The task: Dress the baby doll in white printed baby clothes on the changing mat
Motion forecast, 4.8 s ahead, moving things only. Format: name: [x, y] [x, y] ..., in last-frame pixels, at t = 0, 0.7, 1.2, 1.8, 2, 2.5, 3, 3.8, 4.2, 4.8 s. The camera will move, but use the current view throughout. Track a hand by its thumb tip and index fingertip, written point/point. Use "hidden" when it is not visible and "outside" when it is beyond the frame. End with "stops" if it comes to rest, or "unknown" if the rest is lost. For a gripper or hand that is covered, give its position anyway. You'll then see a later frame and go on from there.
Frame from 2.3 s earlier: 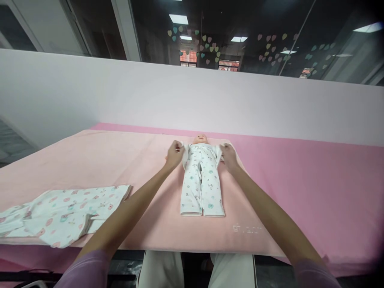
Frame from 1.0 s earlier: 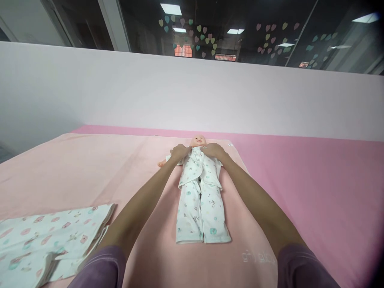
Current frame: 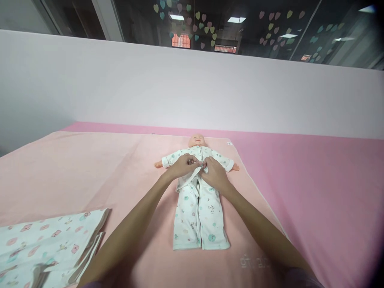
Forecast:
left hand: [202, 164]/[199, 167] [198, 161]/[194, 166] [200, 161]/[196, 166] [203, 163]/[197, 167] [204, 163]/[199, 166] [202, 162]/[200, 166] [204, 164]/[201, 166] [200, 162]/[199, 165] [201, 163]/[200, 165] [199, 159]/[197, 155]
right hand: [202, 170]/[206, 169] [200, 171]/[204, 171] [209, 163]/[210, 166] [204, 165]/[205, 162] [204, 165]/[203, 164] [203, 167]/[203, 166] [203, 167]/[204, 163] [203, 166]/[205, 166] [203, 180]/[202, 181] [205, 163]/[204, 162]

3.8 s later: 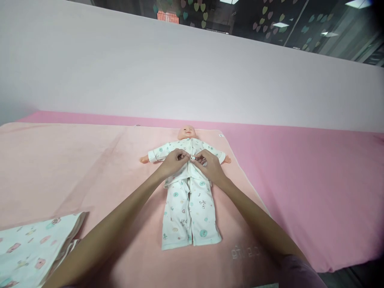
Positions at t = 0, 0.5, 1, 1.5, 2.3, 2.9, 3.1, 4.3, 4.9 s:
left hand: [190, 156]/[189, 159] [191, 157]/[190, 160] [189, 153]/[186, 149] [192, 150]/[185, 153] [192, 146]/[184, 153] [192, 149]/[186, 153] [192, 146]/[184, 152] [192, 147]/[188, 152] [191, 148]/[190, 152]
right hand: [193, 160]/[195, 160] [194, 175]/[192, 176] [196, 157]/[194, 156] [193, 150]/[193, 147] [192, 149]/[194, 148] [192, 149]/[193, 147] [192, 150]/[193, 149] [190, 148]/[193, 147] [190, 148]/[194, 148]

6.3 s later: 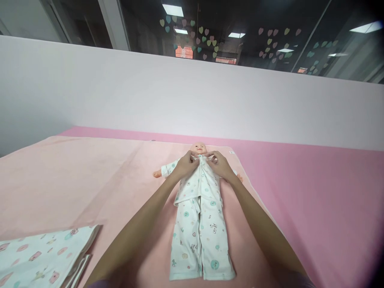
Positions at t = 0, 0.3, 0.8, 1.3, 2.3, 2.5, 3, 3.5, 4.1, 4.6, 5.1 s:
left hand: [199, 160]/[197, 157] [199, 156]/[200, 155] [201, 155]/[202, 156] [201, 152]/[199, 156] [164, 170]/[167, 168] [169, 168]/[170, 168] [158, 171]/[159, 166] [174, 205]/[169, 213] [193, 211]/[196, 203] [196, 209]/[198, 200] [199, 196]/[197, 196]
right hand: [207, 159]/[205, 156] [203, 156]/[203, 155] [201, 156]/[204, 154] [203, 155]/[202, 153] [237, 174]/[231, 170] [232, 174]/[226, 171] [240, 177]/[233, 170] [227, 208]/[230, 206] [199, 213]/[201, 210] [203, 215]/[204, 216] [204, 218]/[203, 219]

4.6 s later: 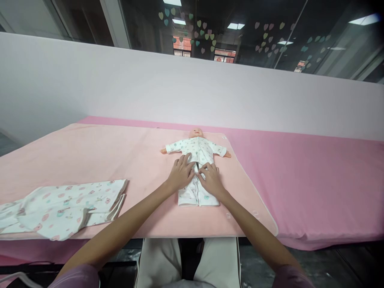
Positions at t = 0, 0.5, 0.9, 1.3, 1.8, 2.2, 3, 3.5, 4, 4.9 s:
white printed baby pants: [198, 183] [198, 184] [198, 184] [199, 178] [199, 179] [199, 178] [198, 175] [199, 177] [198, 175] [199, 182]
left hand: [193, 169]/[195, 165] [196, 162]/[194, 163] [195, 184]/[197, 182] [192, 182]/[190, 184] [198, 181]/[194, 181] [196, 180]/[194, 181] [206, 168]/[206, 170] [200, 173]/[201, 174] [201, 180]/[202, 173] [183, 196]/[186, 195]
right hand: [198, 173]/[199, 175] [199, 175]/[198, 177] [202, 180]/[201, 181] [207, 177]/[206, 179] [204, 178]/[203, 176] [206, 177]/[206, 178] [224, 177]/[222, 163] [215, 187]/[214, 166] [223, 181]/[218, 163] [216, 194]/[217, 190]

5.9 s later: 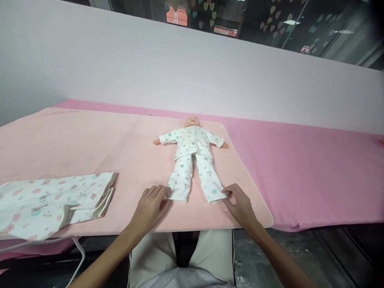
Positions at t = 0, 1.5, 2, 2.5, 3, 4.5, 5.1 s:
left hand: [166, 198]/[170, 196] [196, 141]/[189, 145] [196, 140]/[193, 142] [193, 132]/[189, 136] [193, 133]/[189, 137] [194, 126]/[189, 130] [193, 125]/[188, 130]
right hand: [225, 196]/[222, 193] [197, 141]/[198, 146] [195, 141]/[198, 145] [195, 133]/[196, 134] [194, 134]/[196, 136] [192, 127]/[194, 129] [194, 127]/[196, 129]

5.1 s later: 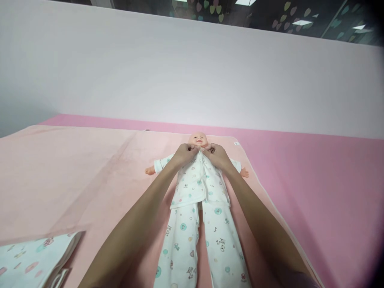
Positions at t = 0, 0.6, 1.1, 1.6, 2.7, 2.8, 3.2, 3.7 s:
white printed baby pants: [201, 246] [201, 246] [201, 246] [202, 238] outside outside hidden hidden
left hand: [201, 148]/[194, 155] [203, 203]/[198, 181] [144, 182]/[140, 195] [200, 172]/[192, 158] outside/[184, 250] outside/[184, 256] outside unknown
right hand: [202, 150]/[205, 152] [211, 206]/[214, 195] [260, 190]/[268, 199] [207, 169]/[212, 159] outside/[223, 238] outside/[226, 249] outside unknown

